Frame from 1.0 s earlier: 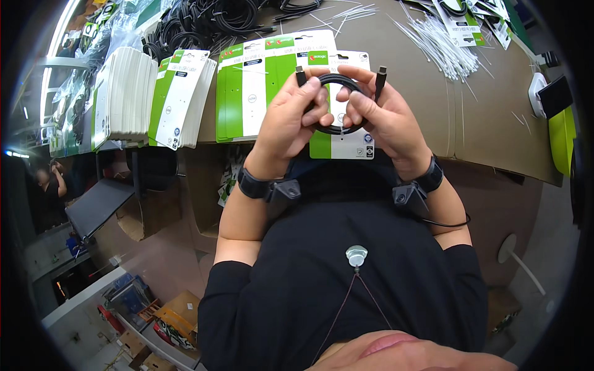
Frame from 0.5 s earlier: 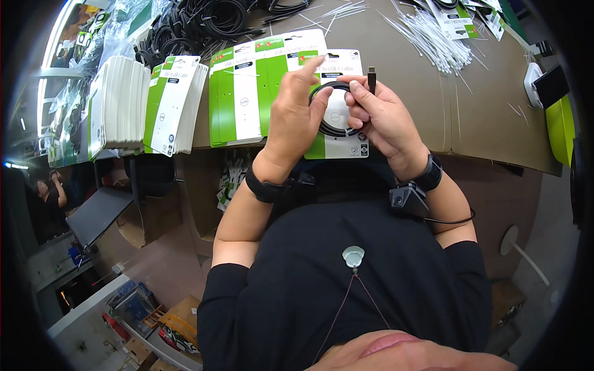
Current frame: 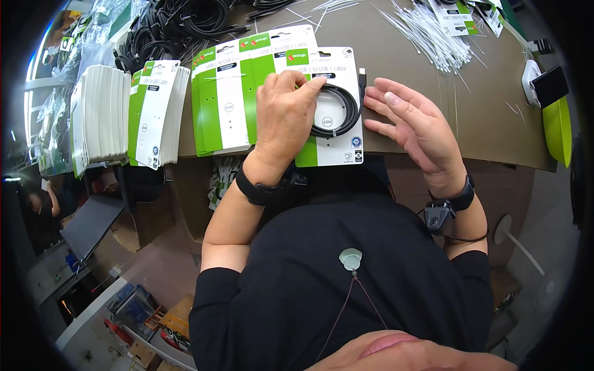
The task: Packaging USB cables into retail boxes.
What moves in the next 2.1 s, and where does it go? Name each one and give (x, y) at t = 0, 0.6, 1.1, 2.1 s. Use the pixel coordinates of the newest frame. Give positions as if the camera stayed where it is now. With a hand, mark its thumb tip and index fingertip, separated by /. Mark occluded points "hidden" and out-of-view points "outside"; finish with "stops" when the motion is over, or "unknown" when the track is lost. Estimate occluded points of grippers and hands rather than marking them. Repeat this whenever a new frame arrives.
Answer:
coiled black USB cable: (332, 110) (336, 116) (330, 79) (238, 61)
green and white packaging card: (329, 108) (332, 112) (346, 66) (288, 61)
left hand: (314, 95)/(323, 82) (320, 100)/(331, 85) (345, 118)/(349, 81) (259, 89)/(267, 65)
right hand: (390, 93)/(374, 81) (340, 90)/(341, 77) (344, 75)/(356, 51) (416, 45)/(416, 42)

